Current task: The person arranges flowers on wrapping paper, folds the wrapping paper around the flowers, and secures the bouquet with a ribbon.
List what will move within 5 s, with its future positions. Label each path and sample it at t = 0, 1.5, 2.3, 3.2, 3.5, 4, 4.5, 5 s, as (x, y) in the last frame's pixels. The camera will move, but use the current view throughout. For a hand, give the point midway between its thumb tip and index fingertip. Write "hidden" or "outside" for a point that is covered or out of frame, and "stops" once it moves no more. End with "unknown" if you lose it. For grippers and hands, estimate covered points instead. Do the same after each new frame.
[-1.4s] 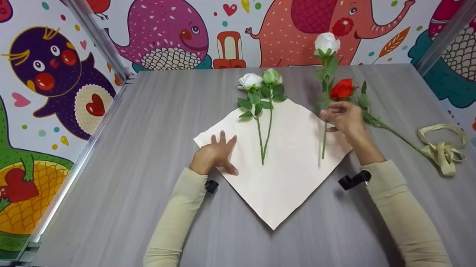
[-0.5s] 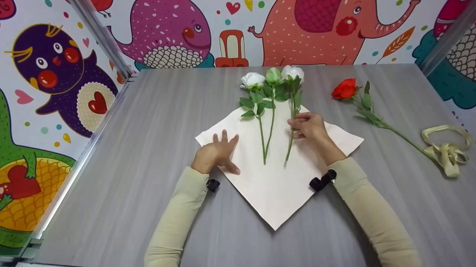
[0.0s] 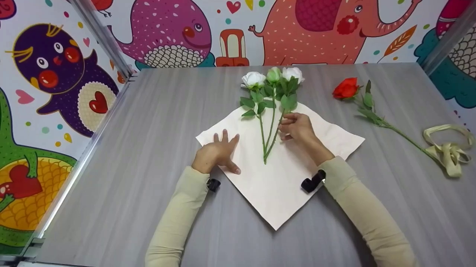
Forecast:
red rose with leafy stem: (373, 116) (373, 116) (373, 116) (375, 114) (376, 105) (375, 89) (360, 88) (333, 94)
right hand: (281, 125) (344, 113) (380, 123) (390, 129) (387, 124) (376, 113) (355, 108) (328, 110)

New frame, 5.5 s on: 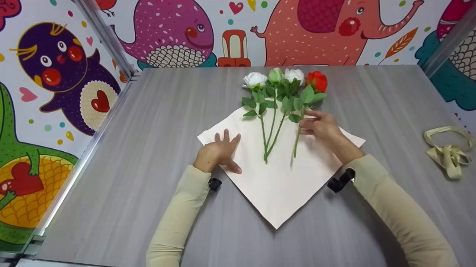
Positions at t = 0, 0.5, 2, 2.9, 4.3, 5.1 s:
red rose with leafy stem: (305, 108) (296, 109) stops
pink wrapping paper: (279, 154) (279, 154) (279, 154) (279, 154) (280, 150) (280, 142)
left hand: (240, 156) (240, 155) (240, 156) (240, 156) (237, 168) (236, 158)
right hand: (302, 121) (290, 123) (264, 159) (269, 157) (301, 184) (309, 153)

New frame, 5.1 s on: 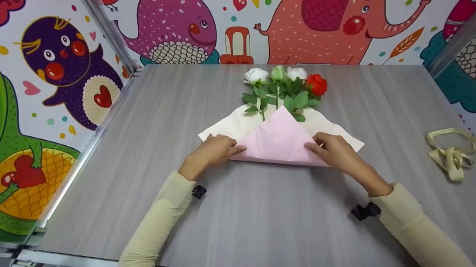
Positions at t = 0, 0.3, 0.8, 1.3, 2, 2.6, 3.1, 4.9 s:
left hand: (237, 155) (235, 155) (233, 151) (238, 141) (223, 143) (222, 143) unknown
right hand: (310, 152) (307, 151) (298, 136) (252, 150) (255, 147) (278, 146) (317, 146) (316, 149)

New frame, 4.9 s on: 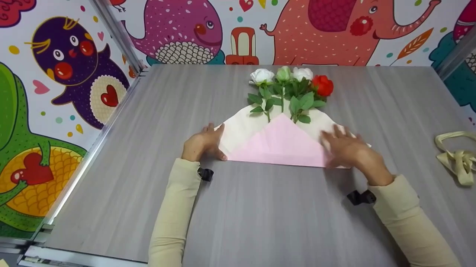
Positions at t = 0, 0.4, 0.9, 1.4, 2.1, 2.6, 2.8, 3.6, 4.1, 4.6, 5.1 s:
pink wrapping paper: (285, 139) (285, 139) (285, 139) (285, 139) (286, 137) (288, 137) (288, 137) (295, 138) (296, 138) stops
left hand: (223, 143) (224, 144) (225, 140) (215, 118) (215, 112) (220, 108) (222, 104) (264, 90) (279, 92) (275, 93) (259, 114)
right hand: (322, 151) (279, 151) (270, 153) unknown

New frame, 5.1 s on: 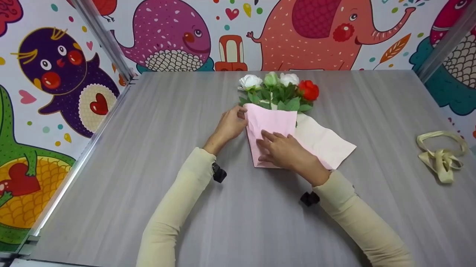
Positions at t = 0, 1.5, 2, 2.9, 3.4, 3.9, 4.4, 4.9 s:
left hand: (246, 119) (249, 135) (250, 131) (246, 129) (249, 130) (245, 126) (248, 131) (246, 135)

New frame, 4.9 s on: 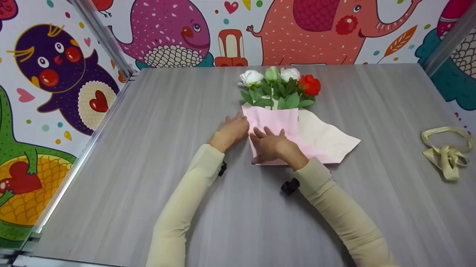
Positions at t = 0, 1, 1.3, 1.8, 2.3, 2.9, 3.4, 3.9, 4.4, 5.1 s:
left hand: (247, 132) (252, 161) (253, 164) (272, 146) (284, 150) (284, 152) unknown

